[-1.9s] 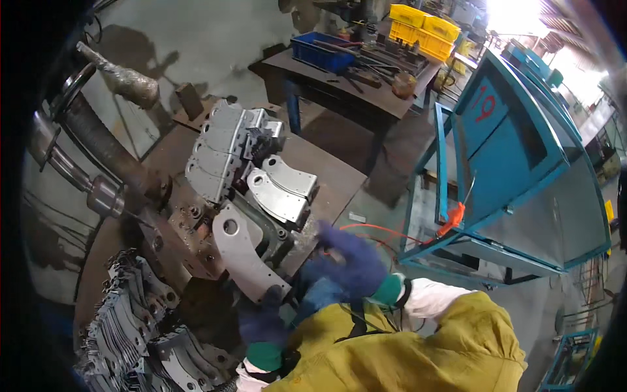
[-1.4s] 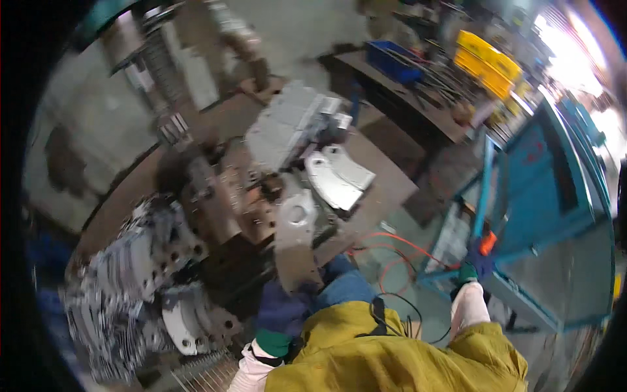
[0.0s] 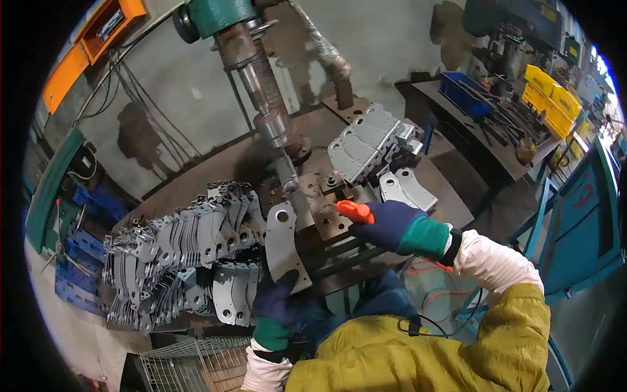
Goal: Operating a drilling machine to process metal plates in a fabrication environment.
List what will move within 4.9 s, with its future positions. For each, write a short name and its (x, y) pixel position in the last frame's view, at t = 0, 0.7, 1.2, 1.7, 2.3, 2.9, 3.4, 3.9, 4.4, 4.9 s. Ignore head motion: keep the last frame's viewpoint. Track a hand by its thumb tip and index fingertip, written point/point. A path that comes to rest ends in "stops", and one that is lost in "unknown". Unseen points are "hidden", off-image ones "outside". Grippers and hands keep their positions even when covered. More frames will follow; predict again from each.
curved metal plate: (281, 247) (281, 238) (269, 230) (273, 225) (289, 214) stops
orange air blow gun: (354, 211) (363, 214) (538, 267) (526, 285) hidden hidden hidden hidden hidden hidden
drill press feed lever with wrapped grip: (327, 51) (327, 51) (327, 51) (327, 51) (327, 51) (329, 32) (325, 27) (329, 32) (333, 38) (326, 33)
left hand: (297, 284)/(289, 266) (293, 281)/(289, 261) (261, 261)/(262, 251) (275, 254)/(272, 243) (297, 237)/(293, 232) (305, 237)/(300, 229) (298, 235)/(298, 229) (297, 227)/(303, 233) stops
right hand: (353, 232)/(360, 221) (361, 235)/(365, 222) (527, 260)/(537, 260) (510, 289)/(521, 290) (413, 153)/(410, 131) (308, 37)/(315, 47) (301, 35)/(319, 32) (308, 24)/(318, 31) (308, 22)/(320, 29) (303, 24)/(317, 29)

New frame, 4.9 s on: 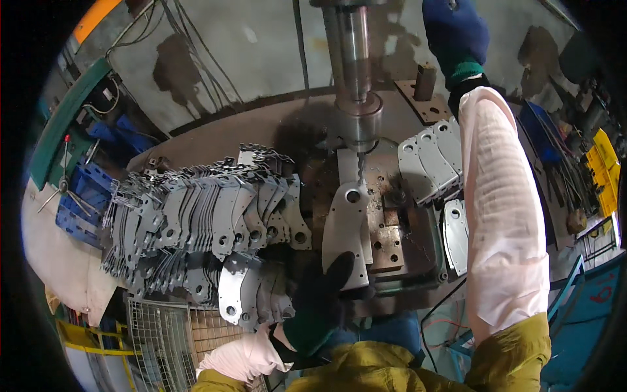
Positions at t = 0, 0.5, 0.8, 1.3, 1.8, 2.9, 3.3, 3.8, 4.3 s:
curved metal plate: (344, 231) (346, 227) (335, 224) (347, 203) (346, 196) (348, 199) (351, 200) (346, 200) (345, 195)
drill press feed lever with wrapped grip: (454, 10) (449, 5) (458, 20) (463, 21) (459, 17) (458, 14) (460, 16) (457, 16) (448, 9)
left hand: (346, 260)/(353, 257) (345, 263)/(345, 251) (326, 265)/(325, 245) (317, 229)/(326, 206) (316, 232)/(328, 195) (319, 204)/(324, 195) (318, 202)/(322, 196) (311, 205)/(320, 193) (320, 210)/(325, 190)
right hand: outside/(441, 1) outside/(438, 4) (431, 8)/(434, 24) (439, 15)/(450, 38) (437, 10)/(446, 29) outside/(441, 6) outside/(444, 4) outside/(441, 3) outside/(441, 9)

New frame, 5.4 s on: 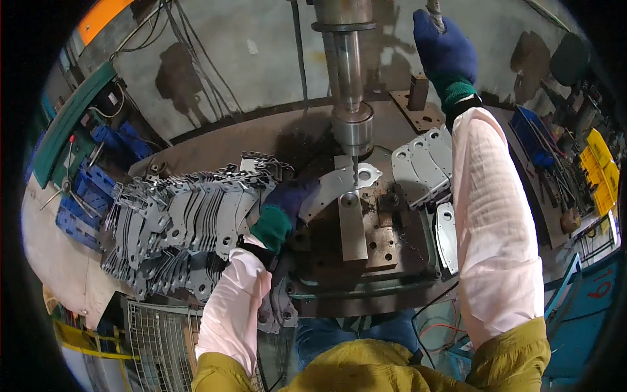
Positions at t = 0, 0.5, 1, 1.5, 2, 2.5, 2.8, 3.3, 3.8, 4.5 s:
curved metal plate: (334, 184) (333, 187) (331, 188) (332, 188) (329, 188) (331, 181) (332, 162) (333, 214) (344, 221) (340, 195)
drill press feed lever with wrapped grip: (438, 24) (439, 30) (438, 31) (440, 38) (433, 25) (443, 36) (448, 37) (448, 47) (448, 47) (439, 34)
left hand: (315, 201)/(315, 183) (309, 200)/(309, 191) (304, 201)/(310, 186) (307, 197)/(310, 188) (300, 207)/(308, 186) (313, 191)/(305, 178) (313, 179)/(309, 171) (333, 220)/(346, 232) (323, 244)/(327, 195) (321, 216)/(320, 192)
right hand: (404, 30)/(424, 25) (417, 10)/(423, 23) (415, 8)/(421, 21) (417, 6)/(423, 20) (410, 12)/(419, 21) (418, 30)/(432, 43) (423, 43)/(440, 48) (368, 254)/(383, 185) (384, 237)/(379, 183) (441, 45)/(441, 29)

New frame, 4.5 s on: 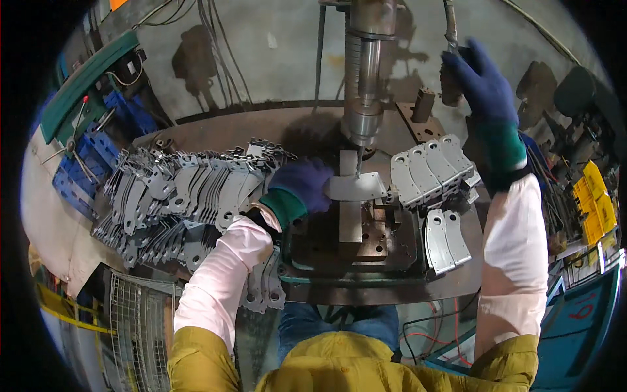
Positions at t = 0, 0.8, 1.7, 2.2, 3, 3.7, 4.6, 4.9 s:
curved metal plate: (343, 187) (342, 190) (345, 194) (345, 194) (328, 188) (325, 193) (329, 197) (323, 197)
left hand: (322, 204)/(324, 182) (319, 204)/(322, 183) (319, 205)/(323, 180) (320, 207)/(324, 182) (303, 200)/(312, 176) (302, 213)/(309, 181) (305, 208)/(311, 181) (298, 207)/(305, 181)
right hand: (452, 63)/(455, 50) (440, 48)/(437, 51) (441, 26)/(446, 39) (439, 27)/(445, 39) (434, 50)/(439, 66) (436, 34)/(438, 44) (439, 29)/(443, 40) (436, 24)/(440, 35)

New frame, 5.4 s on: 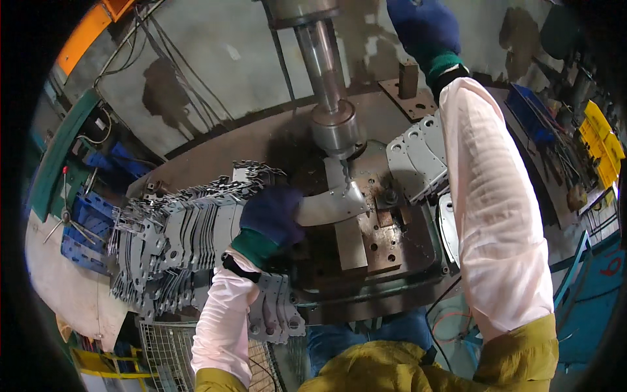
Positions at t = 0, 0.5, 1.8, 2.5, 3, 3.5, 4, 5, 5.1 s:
curved metal plate: (317, 209) (318, 193) (319, 183) (319, 187) (317, 188) (318, 188) (319, 188) (314, 180) (313, 181)
drill press feed lever with wrapped grip: (417, 5) (423, 10) (421, 7) (418, 8) hidden hidden hidden (432, 11) (428, 10)
left hand: (297, 231)/(296, 201) (297, 217)/(294, 190) (297, 201)/(299, 179) (296, 211)/(299, 179) (294, 209)/(296, 180) (295, 209)/(296, 180) (298, 207)/(297, 182) (288, 194)/(297, 170) (289, 194)/(298, 170)
right hand: outside/(401, 3) (393, 13)/(410, 34) (396, 3)/(408, 19) outside/(401, 4) outside/(398, 0) outside outside/(401, 1) (401, 10)/(416, 31) (401, 7)/(419, 26)

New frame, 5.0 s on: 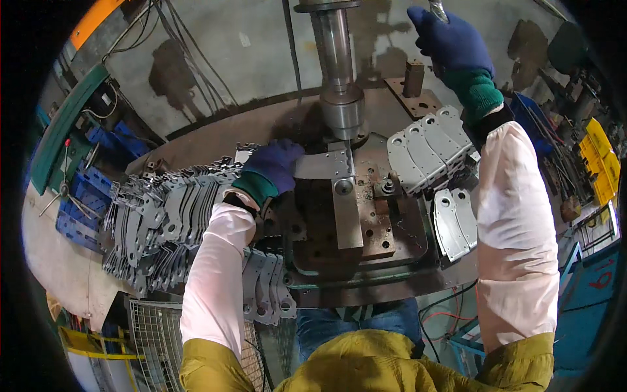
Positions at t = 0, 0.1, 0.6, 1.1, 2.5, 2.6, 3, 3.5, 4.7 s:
curved metal plate: (313, 167) (313, 167) (309, 170) (312, 170) (308, 171) (308, 171) (310, 169) (290, 134) hidden
drill press feed lever with wrapped grip: (440, 15) (436, 14) (430, 12) hidden hidden hidden (423, 2) (447, 14) (435, 24)
left hand: (288, 179)/(298, 155) (288, 178)/(299, 156) (287, 183)/(294, 158) (290, 182)/(296, 158) (287, 182)/(293, 159) (288, 181)/(295, 159) (290, 184)/(294, 163) (298, 173)/(304, 168) (150, 207)/(144, 209)
right hand: (411, 11)/(423, 32) (411, 9)/(426, 27) outside/(411, 6) outside/(415, 6) outside/(410, 2) outside/(412, 2) (401, 1)/(418, 12) (419, 17)/(425, 31) (466, 135)/(466, 116)

